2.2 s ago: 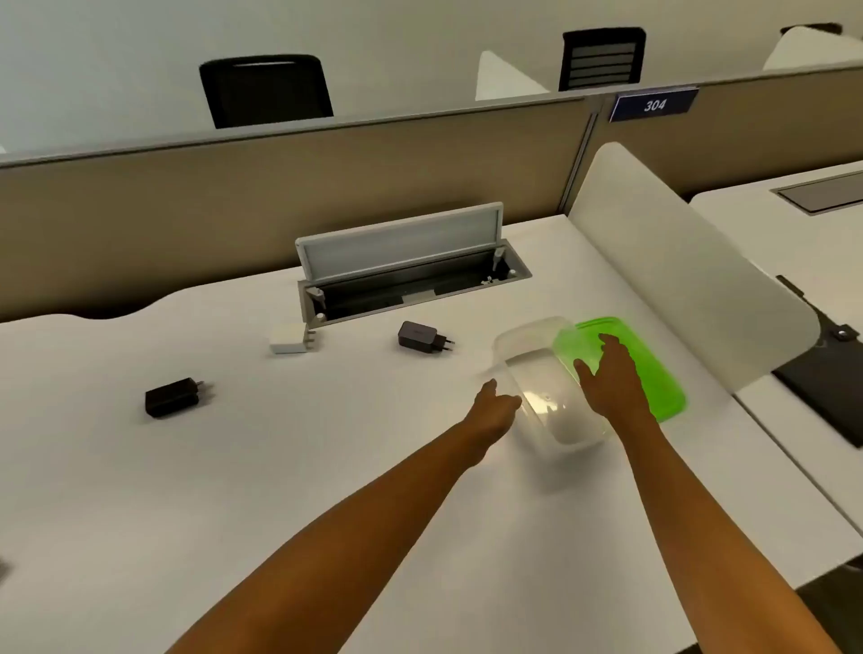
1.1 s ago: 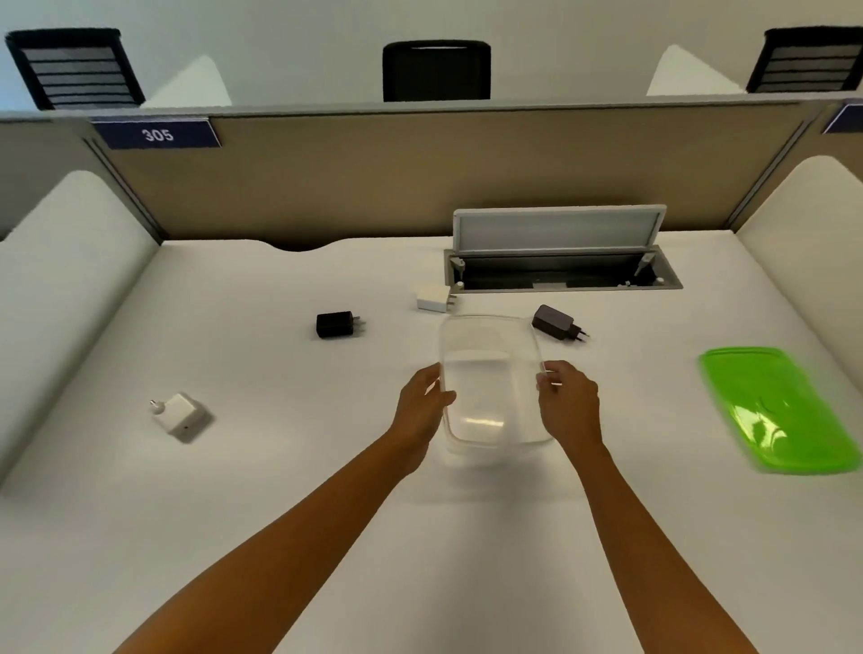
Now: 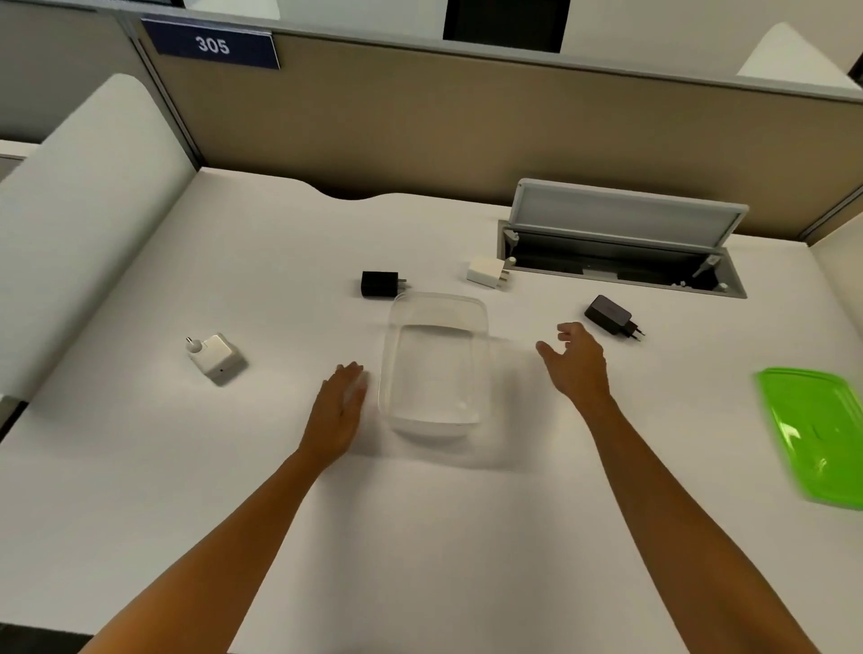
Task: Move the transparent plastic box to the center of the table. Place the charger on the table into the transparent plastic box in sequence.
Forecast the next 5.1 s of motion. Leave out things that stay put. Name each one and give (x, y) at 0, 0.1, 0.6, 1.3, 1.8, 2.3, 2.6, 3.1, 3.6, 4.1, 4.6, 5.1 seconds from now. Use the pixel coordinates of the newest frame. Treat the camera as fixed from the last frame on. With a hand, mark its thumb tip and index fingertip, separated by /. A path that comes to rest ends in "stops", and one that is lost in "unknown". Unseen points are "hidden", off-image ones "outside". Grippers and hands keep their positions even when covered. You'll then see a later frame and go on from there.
transparent plastic box: (436, 364) (436, 364) (436, 364) (436, 364) (436, 364) (436, 364) (439, 366) (443, 342) stops
dark gray charger: (611, 317) (611, 317) (600, 310) (516, 326) (427, 398) (436, 421) (434, 420) (431, 393) stops
white square charger: (487, 271) (487, 271) (487, 271) (487, 271) (487, 271) (487, 271) (487, 271) (487, 271) (481, 272) (487, 274) (473, 296) (429, 358)
left hand: (361, 386)/(359, 369) (366, 399)/(362, 373) (372, 406)/(364, 372) stops
right hand: (537, 342)/(559, 329) (548, 334)/(582, 316) (591, 331)/(617, 307) (503, 320)/(505, 306) (425, 373)/(447, 385) (420, 396)/(452, 403) (458, 456)/(447, 410) (455, 412)/(446, 388) (477, 269)/(484, 257) (475, 284)/(489, 265) (455, 292)/(460, 273) (429, 371)/(430, 338)

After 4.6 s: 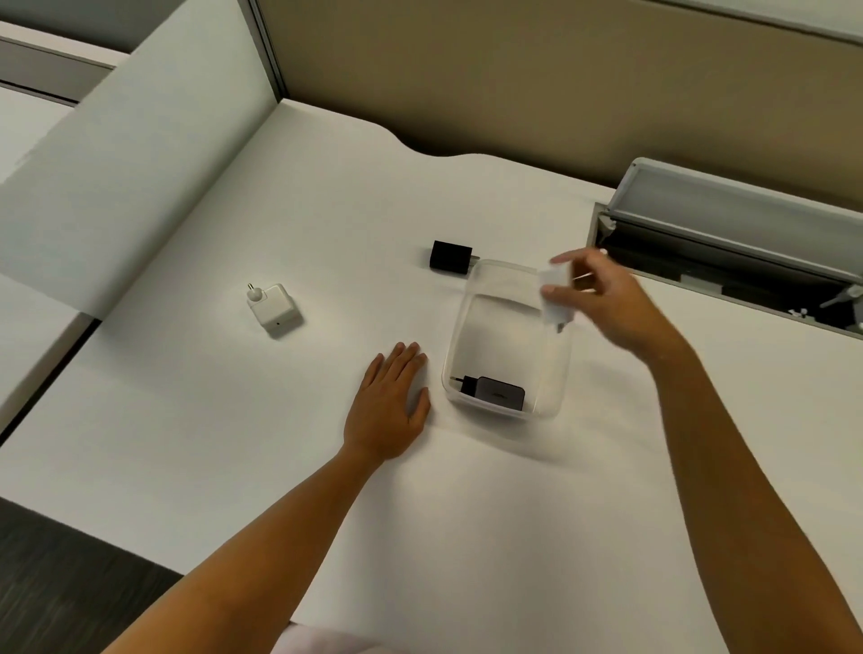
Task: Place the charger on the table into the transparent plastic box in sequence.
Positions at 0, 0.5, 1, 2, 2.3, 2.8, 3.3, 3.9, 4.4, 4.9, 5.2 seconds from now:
white square charger: (557, 294) (491, 351) (503, 364) (511, 368) stops
white rounded charger: (272, 307) (272, 307) (272, 307) (286, 306) (303, 314) (518, 298) (517, 316) (517, 336) stops
black charger: (450, 258) (450, 258) (450, 258) (450, 258) (450, 258) (450, 258) (450, 258) (461, 258) (449, 257) (480, 237) (527, 300)
left hand: (424, 387)/(418, 352) (423, 389)/(419, 352) (422, 389)/(419, 353) (293, 321)/(273, 280) (319, 326)/(290, 300) (540, 320)/(511, 280) (537, 338)/(496, 306) (457, 229)/(458, 223) (454, 272)/(439, 253) (495, 251)/(484, 221) (530, 322)/(534, 289)
right hand: (543, 290)/(551, 267) (492, 369)/(499, 331) (503, 370)/(510, 338) (584, 401)/(598, 386) stops

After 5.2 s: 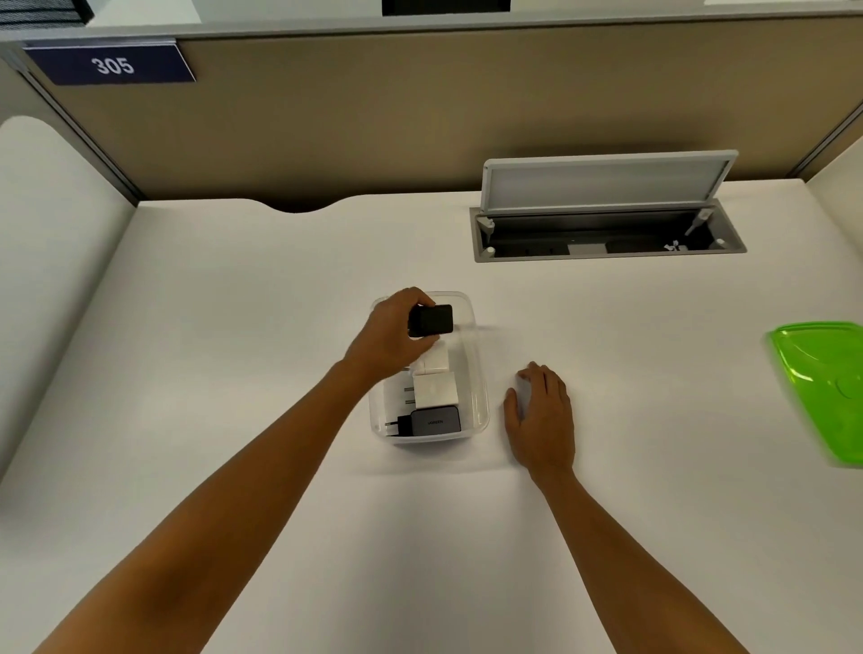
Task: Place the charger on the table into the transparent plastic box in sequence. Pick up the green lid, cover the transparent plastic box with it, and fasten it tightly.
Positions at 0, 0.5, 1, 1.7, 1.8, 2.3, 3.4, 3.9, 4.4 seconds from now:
green plastic lid: (825, 388) (825, 388) (825, 388) (825, 388) (825, 388) (825, 388) (593, 298) (459, 346) (429, 360)
left hand: (437, 341)/(430, 309) (434, 337)/(430, 308) (406, 346)/(421, 322) (517, 348)/(518, 343) (542, 355)/(545, 349) (573, 375)/(579, 370) (428, 373)/(412, 342) (373, 381)/(365, 361) (373, 377)/(363, 362)
right hand: (511, 390)/(524, 372) (513, 391)/(526, 371) (512, 391)/(524, 372) (618, 412)/(633, 389) (662, 416)/(684, 395) (766, 420)/(774, 395) (686, 299)/(694, 280) (515, 354)/(509, 345) (483, 354)/(484, 347)

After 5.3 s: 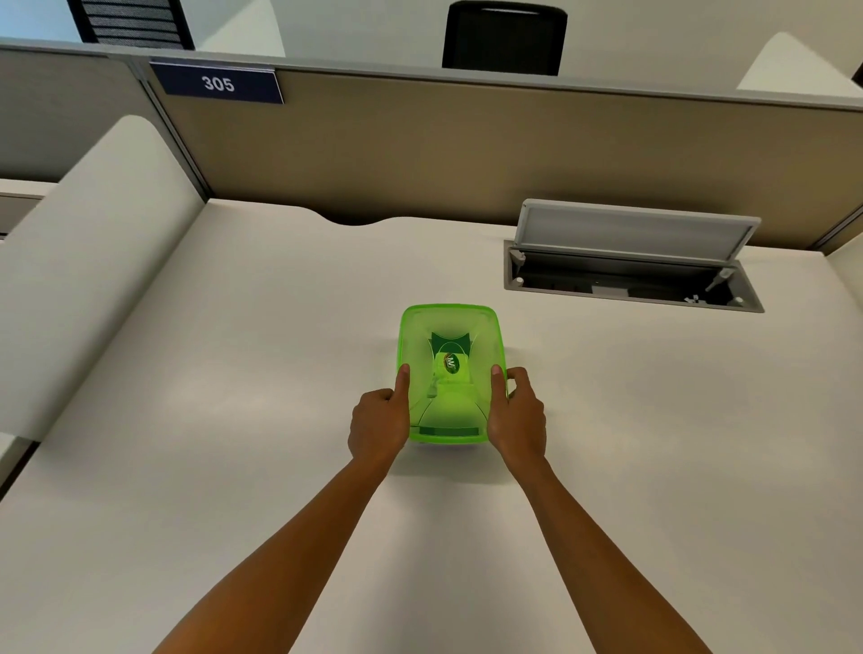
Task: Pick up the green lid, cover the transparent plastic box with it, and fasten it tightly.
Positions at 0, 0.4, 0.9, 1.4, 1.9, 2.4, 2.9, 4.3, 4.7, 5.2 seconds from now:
transparent plastic box: (450, 380) (464, 406) (481, 408) (485, 419) (484, 418) (482, 418) (484, 421) (483, 420) (485, 420) (507, 350)
green plastic lid: (450, 372) (463, 401) (481, 403) (486, 414) (485, 412) (483, 413) (485, 416) (486, 418) (488, 417) (510, 343)
left hand: (403, 366)/(395, 414) (397, 345)/(382, 382) (405, 373)/(388, 411) (426, 358)/(398, 396) (440, 334)/(413, 369) (437, 335)/(426, 370) (447, 362)/(439, 355) (427, 380)/(421, 371) (415, 384)/(426, 384) (438, 319)/(448, 314)
right hand: (501, 368)/(503, 380) (499, 366)/(499, 385) (529, 347)/(540, 366) (568, 373)/(559, 402) (565, 372)/(564, 414) (563, 371)/(563, 413) (533, 378)/(549, 369) (552, 416)/(567, 397) (561, 416)/(557, 407) (582, 340)/(573, 332)

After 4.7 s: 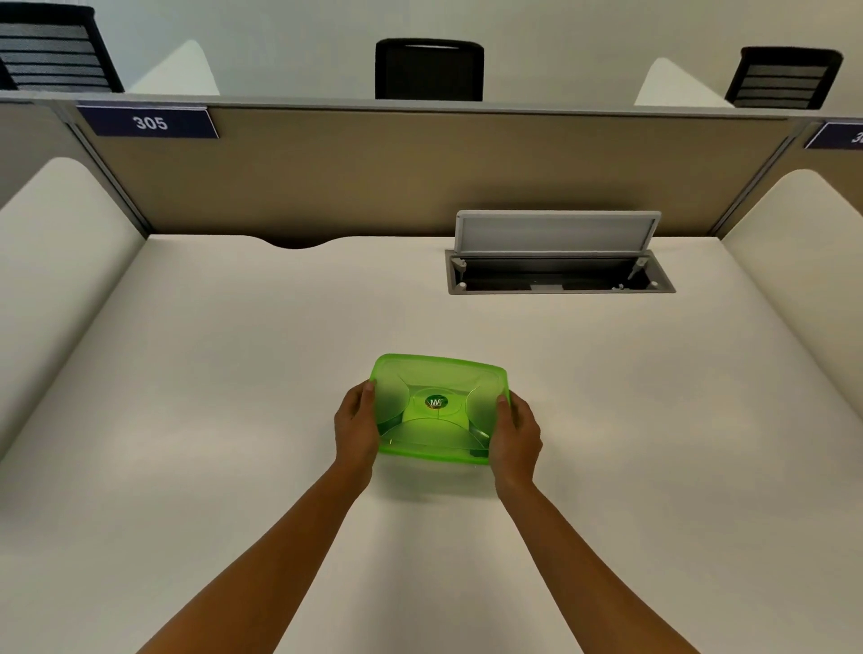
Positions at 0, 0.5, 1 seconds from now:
transparent plastic box: (438, 413) (453, 346) (449, 307)
green plastic lid: (438, 407) (453, 341) (448, 301)
left hand: (369, 387)/(380, 387) (385, 325)/(396, 320) (388, 293)/(397, 290)
right hand: (505, 399)/(502, 392) (518, 330)/(511, 324) (507, 288)/(499, 288)

